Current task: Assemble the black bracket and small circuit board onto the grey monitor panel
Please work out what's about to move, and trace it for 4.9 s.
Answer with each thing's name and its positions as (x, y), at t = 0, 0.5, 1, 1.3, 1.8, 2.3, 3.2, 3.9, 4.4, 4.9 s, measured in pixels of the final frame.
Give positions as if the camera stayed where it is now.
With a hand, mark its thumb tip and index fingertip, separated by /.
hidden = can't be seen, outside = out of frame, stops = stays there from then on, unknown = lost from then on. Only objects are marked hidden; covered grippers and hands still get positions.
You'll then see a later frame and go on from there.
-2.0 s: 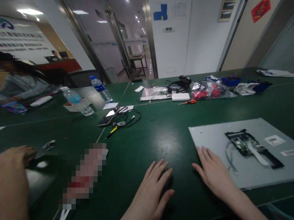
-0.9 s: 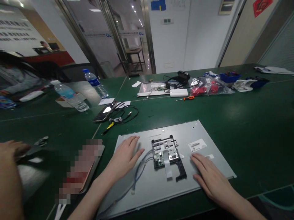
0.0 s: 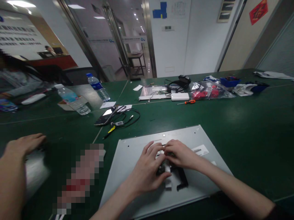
left hand: (169, 173)/(170, 159) (168, 175)/(170, 162) (167, 173)/(170, 162) (166, 174)/(171, 162) (166, 174)/(170, 163) (165, 174)/(170, 162) (165, 174)/(170, 163) (165, 175)/(169, 162) (166, 177)/(169, 164) (169, 179)/(172, 162)

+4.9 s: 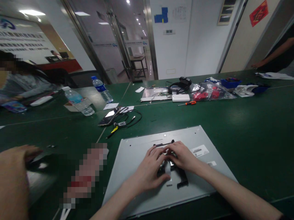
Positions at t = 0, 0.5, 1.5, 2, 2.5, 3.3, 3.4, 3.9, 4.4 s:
right hand: (168, 156)/(164, 152) (170, 155)/(163, 152) (169, 157)/(167, 155) (169, 170)/(166, 163) (169, 171)/(164, 162) (170, 173)/(165, 161) (170, 173)/(164, 160) (172, 164)/(168, 157) (170, 164)/(168, 162)

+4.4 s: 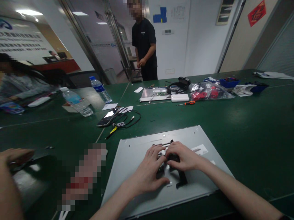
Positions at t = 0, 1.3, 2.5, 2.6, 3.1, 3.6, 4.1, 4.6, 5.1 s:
left hand: (170, 182)/(172, 160) (166, 172)/(170, 160) (168, 176)/(172, 156) (167, 176)/(171, 157) (169, 176)/(171, 157) (165, 170)/(171, 160) (164, 171)/(170, 161) (165, 173)/(171, 158) (165, 175)/(171, 156)
right hand: (169, 164)/(167, 162) (168, 158)/(168, 162) (168, 162)/(166, 161) (169, 165)/(167, 160) (169, 170)/(164, 158) (168, 170)/(163, 158) (167, 172)/(162, 157) (167, 177)/(160, 156) (168, 159)/(165, 157)

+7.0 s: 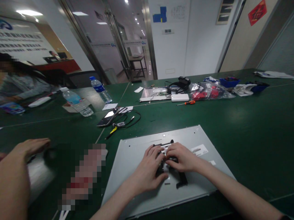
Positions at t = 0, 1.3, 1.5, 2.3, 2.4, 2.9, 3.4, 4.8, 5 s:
right hand: (167, 163)/(167, 163) (169, 166)/(167, 163) (169, 162)/(167, 163) (168, 160)/(166, 161) (168, 160)/(166, 161) (168, 158)/(166, 160) (168, 158)/(165, 161) (169, 155)/(165, 154) (169, 155)/(165, 154)

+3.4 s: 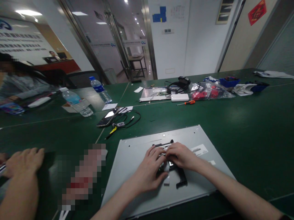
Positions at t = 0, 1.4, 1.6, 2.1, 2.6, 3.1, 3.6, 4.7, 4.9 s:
left hand: (165, 174)/(172, 160) (166, 174)/(170, 161) (166, 174)/(170, 161) (166, 174)/(170, 160) (166, 174)/(169, 161) (166, 174)/(169, 163) (167, 174)/(169, 159) (170, 185)/(170, 155) (170, 185)/(170, 155)
right hand: (167, 158)/(165, 161) (169, 155)/(165, 154) (169, 155)/(165, 154) (169, 156)/(166, 155) (168, 167)/(166, 161) (168, 169)/(165, 162) (167, 170)/(162, 160) (168, 173)/(163, 160) (167, 173)/(166, 163)

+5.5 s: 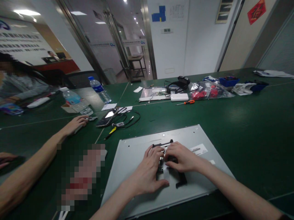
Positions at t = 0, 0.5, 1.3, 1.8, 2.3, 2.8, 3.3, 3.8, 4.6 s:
left hand: (170, 185)/(169, 157) (170, 185)/(169, 158) (170, 186)/(171, 159) (166, 176)/(171, 158) stops
right hand: (167, 165)/(167, 163) (168, 170)/(167, 162) (167, 172)/(165, 160) (167, 171)/(165, 160) (166, 170)/(165, 159) (166, 167)/(164, 158) stops

